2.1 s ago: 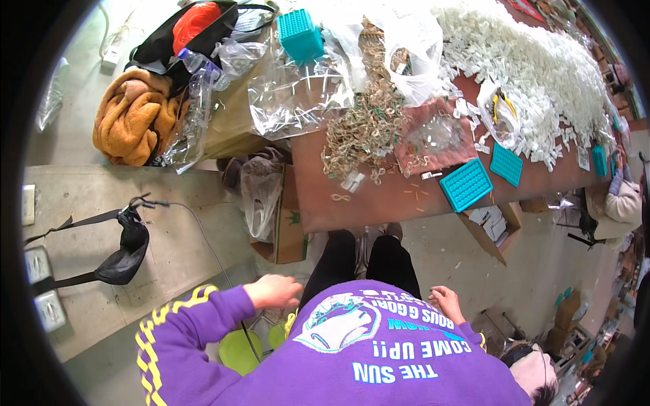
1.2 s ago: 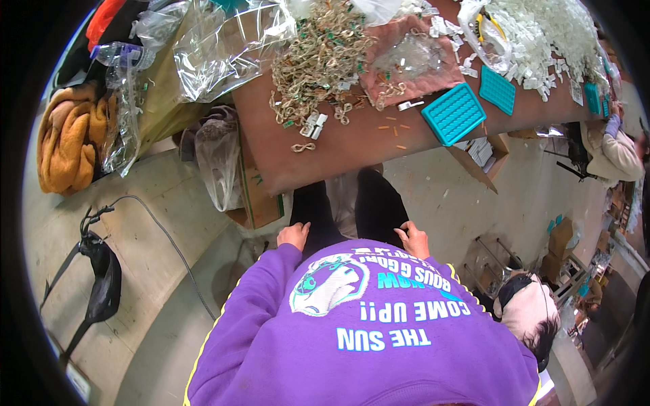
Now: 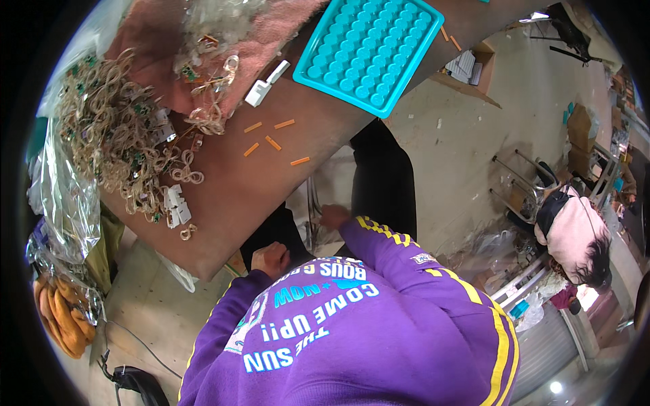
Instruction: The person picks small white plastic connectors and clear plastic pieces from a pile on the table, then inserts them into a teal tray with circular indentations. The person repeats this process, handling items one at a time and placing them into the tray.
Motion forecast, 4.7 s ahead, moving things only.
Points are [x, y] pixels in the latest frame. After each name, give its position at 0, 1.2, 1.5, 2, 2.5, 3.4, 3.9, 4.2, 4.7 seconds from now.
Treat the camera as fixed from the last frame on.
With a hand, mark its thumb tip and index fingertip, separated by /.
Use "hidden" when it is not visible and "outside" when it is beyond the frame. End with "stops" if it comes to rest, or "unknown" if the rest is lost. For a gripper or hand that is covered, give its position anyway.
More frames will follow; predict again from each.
clear plastic bag: [69, 198] [69, 198] [69, 198] [69, 198] [78, 139] [79, 125] [76, 114] [81, 108] [76, 141]
metal-legged stool: [320, 208] [286, 187] [281, 184] [281, 184] hidden hidden hidden hidden hidden
left hand: [286, 253]/[281, 255] [261, 213]/[257, 211] [267, 221]/[263, 219] [191, 238]/[198, 242] [92, 132]/[91, 124] [91, 93]/[94, 78] [91, 84]/[92, 73] [90, 88]/[90, 82] [91, 111]/[91, 100]
right hand: [314, 221]/[325, 214] [281, 183]/[278, 171] [295, 223]/[288, 218] [198, 177]/[184, 177] [195, 181]/[184, 178] [196, 190]/[183, 187] [191, 188]/[185, 182] [188, 189]/[180, 183] [191, 216]/[186, 218]

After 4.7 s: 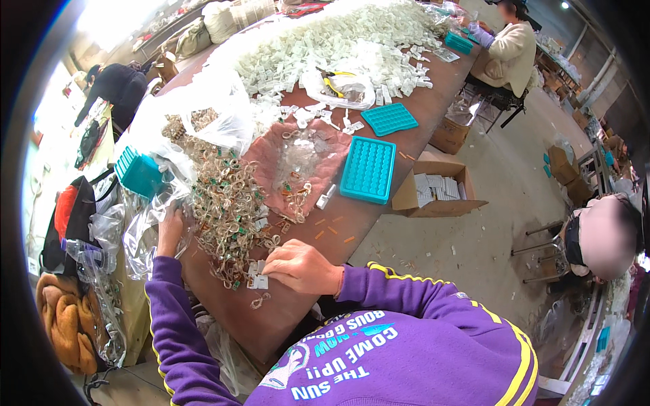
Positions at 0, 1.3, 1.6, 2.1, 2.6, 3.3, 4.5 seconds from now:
teal tray lid: [389, 119] [389, 119] [389, 119] [389, 119] [389, 119] [395, 121] [426, 136]
pile of beige corded parts: [225, 208] [231, 188] [237, 175] [238, 170] [241, 180] stops
left hand: [176, 211]/[176, 203] [253, 216]/[224, 216] [263, 200]/[232, 204] [262, 196]/[230, 198] [245, 230]/[227, 213] [376, 124]/[373, 122] [408, 131]/[411, 112]
right hand: [272, 275]/[269, 273] [289, 258]/[275, 255] [292, 242]/[282, 238] [290, 238]/[285, 233] [360, 182]/[356, 172] [401, 114]/[404, 110] [440, 136]/[435, 134]

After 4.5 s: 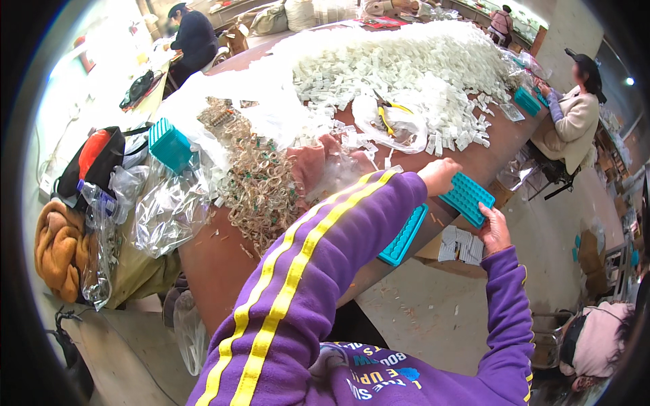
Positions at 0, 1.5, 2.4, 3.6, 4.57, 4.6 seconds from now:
teal tray lid: [467, 198] [219, 268] [231, 253] [204, 241] [381, 292] [421, 283]
left hand: [449, 188]/[460, 168] [216, 299]/[209, 267] [234, 275]/[223, 243] [197, 261]/[193, 245] [243, 328]/[245, 310] [247, 332]/[250, 314]
right hand: [481, 204]/[477, 199] [243, 258]/[228, 254] [262, 267]/[255, 263] [230, 244]/[224, 237] [397, 313]/[389, 307] [428, 311]/[421, 306]

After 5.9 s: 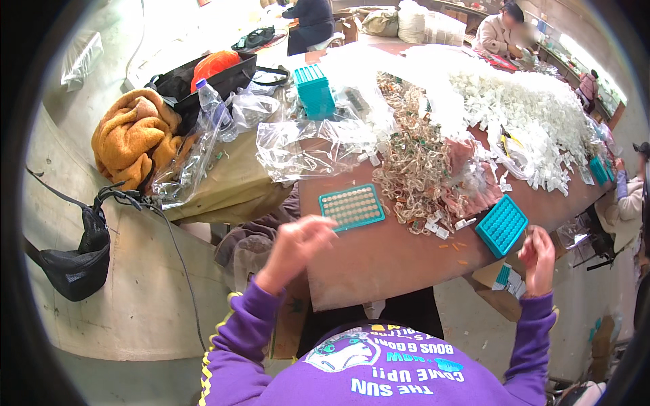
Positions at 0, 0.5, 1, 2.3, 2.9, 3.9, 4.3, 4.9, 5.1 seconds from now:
left hand: [327, 231]/[332, 224] [274, 72]/[275, 71] [306, 88]/[290, 82] [321, 94]/[293, 83] [309, 94]/[284, 83] [307, 92]/[282, 82] [306, 92]/[282, 82] [311, 92]/[282, 81] [313, 94]/[284, 79]
right hand: [536, 231]/[531, 228] [360, 58]/[359, 66] [316, 70]/[312, 72] [335, 85]/[333, 87] [317, 80]/[314, 78] [318, 78]/[309, 77] [313, 75]/[303, 80] stops

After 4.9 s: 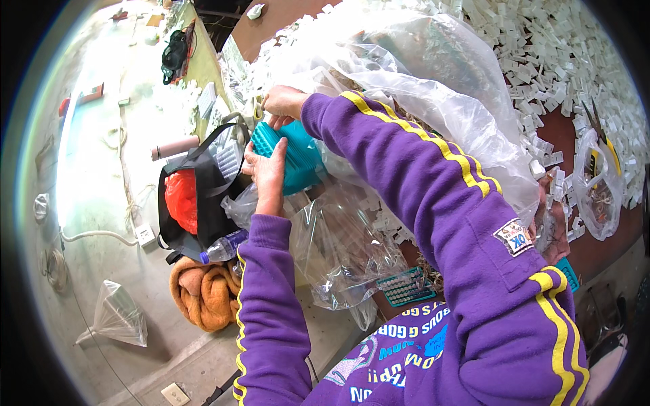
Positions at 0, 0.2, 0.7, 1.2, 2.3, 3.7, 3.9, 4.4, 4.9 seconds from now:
left hand: [285, 138]/[244, 144] [289, 139]/[243, 144] [280, 144]/[242, 146] [279, 145]/[241, 147] [286, 145]/[245, 145] [288, 144]/[248, 143] [288, 144]/[248, 143] [289, 143]/[249, 143] [305, 128]/[264, 136]
right hand: [266, 108]/[259, 115] [262, 110]/[257, 116] [268, 104]/[262, 105] [274, 107]/[267, 107] [261, 114]/[267, 119] [271, 115]/[275, 117] [272, 117]/[276, 116] [264, 115]/[268, 120] [265, 140]/[266, 138]

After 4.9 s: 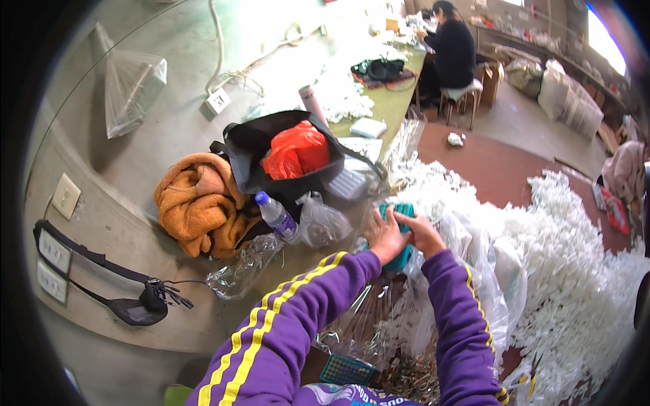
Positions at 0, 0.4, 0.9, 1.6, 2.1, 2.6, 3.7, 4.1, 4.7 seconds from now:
small stack of teal trays: [397, 218] [408, 218] [408, 321] [413, 403] outside outside [355, 365] [351, 369] [354, 372]
left hand: [411, 235]/[387, 207] [415, 235]/[405, 203] [390, 307]/[395, 295] [406, 398]/[417, 387] outside outside [338, 358]/[337, 361] [331, 363]/[335, 367] [342, 377]/[356, 356]
right hand: [396, 214]/[392, 212] [410, 216]/[410, 213] [429, 331]/[430, 316] outside/[433, 402] outside outside [375, 377]/[372, 374] [370, 385]/[366, 381] [353, 383]/[361, 354]

